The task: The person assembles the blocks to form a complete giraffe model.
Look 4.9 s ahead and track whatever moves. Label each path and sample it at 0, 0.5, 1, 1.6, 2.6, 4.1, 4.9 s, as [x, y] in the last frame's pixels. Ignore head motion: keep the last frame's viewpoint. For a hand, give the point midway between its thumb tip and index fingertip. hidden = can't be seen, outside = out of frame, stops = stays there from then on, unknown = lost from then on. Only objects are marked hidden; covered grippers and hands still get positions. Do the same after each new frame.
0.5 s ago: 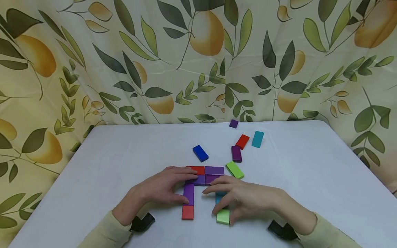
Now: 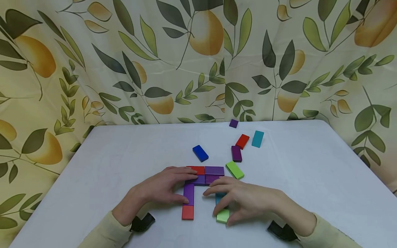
right hand: [225, 220] [226, 218] [226, 198] [233, 173] [240, 175] [238, 171] [241, 157]

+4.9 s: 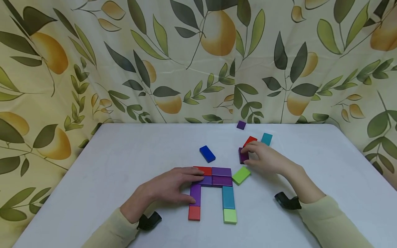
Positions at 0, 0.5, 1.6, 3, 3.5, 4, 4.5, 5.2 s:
right hand: [249, 159] [244, 177] [242, 170] [247, 157] [246, 157] [249, 149] [253, 143] [252, 144]

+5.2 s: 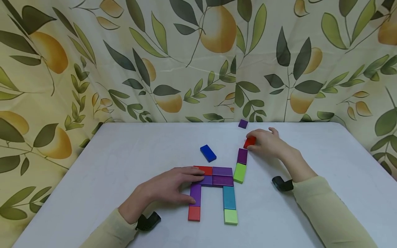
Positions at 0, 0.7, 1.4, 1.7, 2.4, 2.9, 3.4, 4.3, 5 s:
right hand: [254, 143] [250, 139] [249, 140] [248, 140] [248, 139] [249, 133] [250, 127] [237, 127] [214, 153]

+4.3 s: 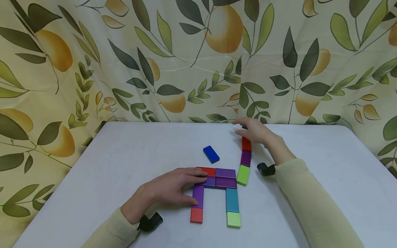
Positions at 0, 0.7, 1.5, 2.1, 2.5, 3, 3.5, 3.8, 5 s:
blue rectangular block: [212, 154] [210, 154] [236, 130] [241, 128] [240, 128] [247, 130] [246, 131] stops
right hand: [241, 128] [217, 154] [240, 131] [246, 127] [245, 127] [252, 129] [255, 130] [255, 131] [252, 136]

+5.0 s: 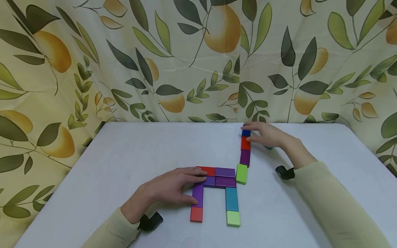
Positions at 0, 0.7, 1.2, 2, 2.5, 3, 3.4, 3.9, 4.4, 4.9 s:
teal triangular block: [269, 147] [269, 147] [269, 147] [269, 147] [269, 147] [269, 147] [269, 147] [269, 147] [271, 141] [275, 141]
right hand: [251, 135] [257, 127] [260, 126] [262, 122] [256, 121] [257, 122] [256, 123] [266, 121] [275, 135] [284, 140]

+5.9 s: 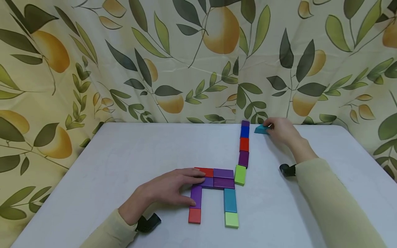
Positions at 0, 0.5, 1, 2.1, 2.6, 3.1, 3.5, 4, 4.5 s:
yellow block: hidden hidden hidden hidden hidden [174, 187] [174, 191] [176, 183] [180, 179]
right hand: [272, 128] [267, 124] [268, 124] [248, 158] [233, 190] unknown

